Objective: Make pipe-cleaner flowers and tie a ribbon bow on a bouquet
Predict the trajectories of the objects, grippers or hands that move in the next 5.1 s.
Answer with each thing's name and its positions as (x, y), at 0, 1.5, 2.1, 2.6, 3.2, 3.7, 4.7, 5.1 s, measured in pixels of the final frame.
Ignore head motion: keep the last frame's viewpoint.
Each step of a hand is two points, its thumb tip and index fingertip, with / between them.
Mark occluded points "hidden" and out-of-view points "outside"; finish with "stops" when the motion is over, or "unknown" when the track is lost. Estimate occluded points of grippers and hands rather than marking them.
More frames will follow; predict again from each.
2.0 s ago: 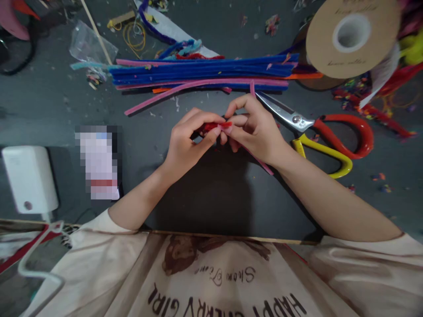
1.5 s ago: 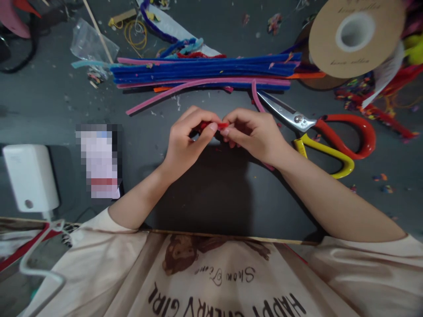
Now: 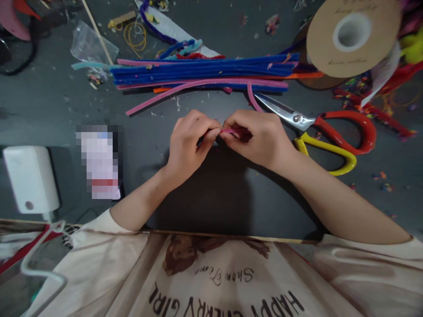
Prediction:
red pipe-cleaner flower with pink stem: (230, 133) (232, 133) (226, 136) (237, 143) (229, 135) (227, 133) (232, 132) (221, 134)
left hand: (220, 129)/(220, 134) (219, 132)/(219, 138) (217, 134)/(214, 140) (216, 136)/(220, 140) (215, 136)/(217, 138) (218, 133)/(216, 138) (219, 134)/(213, 139) (217, 128)/(212, 138)

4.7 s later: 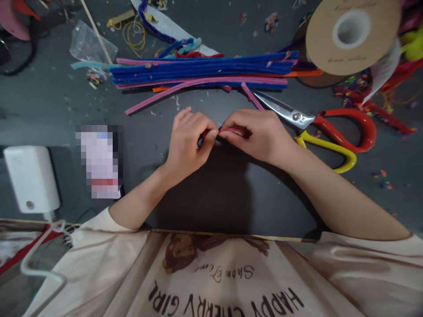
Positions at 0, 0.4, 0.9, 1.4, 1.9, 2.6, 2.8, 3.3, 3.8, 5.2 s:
red pipe-cleaner flower with pink stem: (231, 131) (220, 132) (236, 144) (223, 133) (234, 145) (225, 138) stops
right hand: (222, 135)/(229, 140) (223, 130)/(225, 142) (222, 139)/(226, 142) (228, 136)/(224, 146) (223, 140)/(226, 148) (226, 140)/(228, 143) (227, 138)/(228, 141) (221, 137)/(226, 145) (221, 136)/(226, 137) (223, 143)/(231, 151)

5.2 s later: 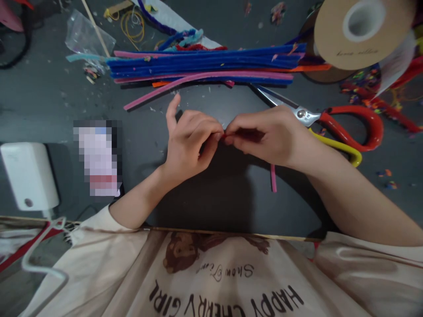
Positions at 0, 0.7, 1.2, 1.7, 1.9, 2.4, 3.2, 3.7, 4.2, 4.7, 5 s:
red pipe-cleaner flower with pink stem: (227, 136) (225, 126) (223, 133) (224, 138) (223, 131) (223, 124) (221, 115) (219, 121) (217, 130) (208, 97) (211, 89)
left hand: (216, 133)/(219, 138) (208, 121)/(223, 106) (221, 133)/(225, 130) (225, 139)/(224, 139) (221, 128)/(222, 128) (229, 140)/(227, 112) (208, 117)/(206, 109) (212, 120)/(210, 117) (212, 118)/(202, 125) (172, 88)/(171, 92) (160, 101)/(162, 110)
right hand: (226, 140)/(233, 149) (230, 133)/(228, 137) (226, 134)/(231, 142) (230, 140)/(235, 150) (227, 134)/(229, 142) (228, 125)/(222, 129) (230, 117)/(225, 122) (228, 126)/(221, 132) (225, 142)/(219, 146) (247, 102)/(239, 104) (251, 95)/(241, 98)

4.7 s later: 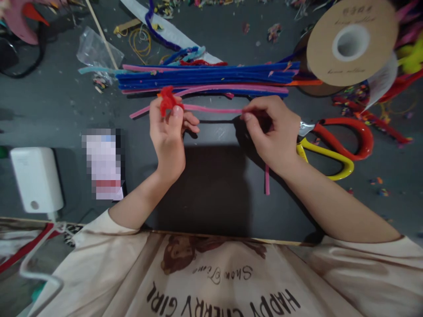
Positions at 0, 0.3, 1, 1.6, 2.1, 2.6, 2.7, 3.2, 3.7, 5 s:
red pipe-cleaner flower with pink stem: (210, 110) (213, 102) (222, 116) (234, 108) stops
blue pipe cleaner: hidden hidden hidden (212, 79) (249, 91) (275, 127) (273, 128) (282, 127) (283, 121) (288, 124)
left hand: (178, 103)/(176, 104) (167, 115)/(168, 121) (222, 140)/(228, 138) (220, 136)/(227, 127) (208, 124)/(208, 109) (203, 121)/(199, 123) (206, 125)/(203, 126) (210, 125)/(210, 126) (201, 121)/(205, 125) (209, 131)/(208, 143)
right hand: (246, 114)/(238, 115) (249, 108)/(240, 109) (249, 108)/(240, 107) (249, 83)/(244, 82) (294, 103)/(287, 99) (302, 136)/(309, 119) (276, 141)/(278, 122) (226, 126)/(222, 127) (226, 123)/(231, 125) (222, 135)/(229, 137)

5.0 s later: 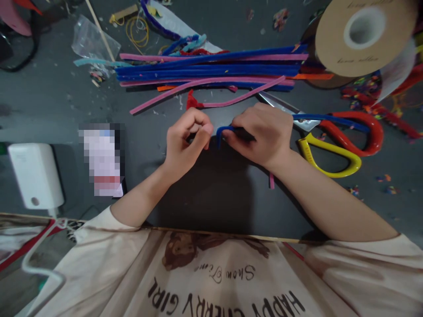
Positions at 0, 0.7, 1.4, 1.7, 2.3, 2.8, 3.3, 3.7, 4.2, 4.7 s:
blue pipe cleaner: (293, 117) (289, 117) (292, 117) (292, 117) (291, 117) (288, 118) (288, 120) (283, 126) (286, 122) (275, 127)
left hand: (210, 125)/(209, 138) (213, 124)/(211, 139) (220, 130)/(221, 122) (220, 128)/(220, 122) (219, 127)/(218, 121) (221, 127)/(218, 140) (221, 128)/(217, 142) (219, 127)/(214, 142) (218, 136)/(214, 147) (216, 131)/(214, 145)
right hand: (222, 130)/(230, 132) (214, 145)/(222, 124) (226, 126)/(221, 127) (226, 130)/(223, 121) (228, 127)/(224, 126) (225, 130)/(223, 131) (228, 130)/(224, 135) (224, 137)/(229, 146) (230, 136)/(227, 140) (222, 147)/(224, 154)

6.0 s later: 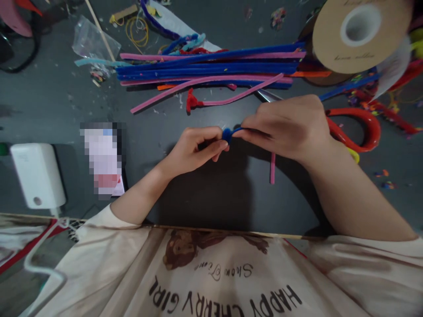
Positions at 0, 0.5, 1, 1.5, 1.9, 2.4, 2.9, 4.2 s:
blue pipe cleaner: (268, 119) (262, 122) (260, 125) (234, 117) (223, 145) (219, 155) (209, 156) (221, 129)
left hand: (230, 144)/(220, 156) (233, 136)/(220, 150) (238, 137)/(222, 151) (226, 122)/(219, 139) (225, 122)/(216, 139) (218, 126)/(213, 145) (227, 127)/(219, 139) (232, 130)/(217, 144)
right hand: (236, 130)/(250, 133) (236, 124)/(238, 128) (233, 126)/(235, 132) (238, 120)/(238, 128) (222, 126)/(228, 126) (225, 142)/(223, 128) (225, 142)/(224, 135) (226, 129)/(229, 132)

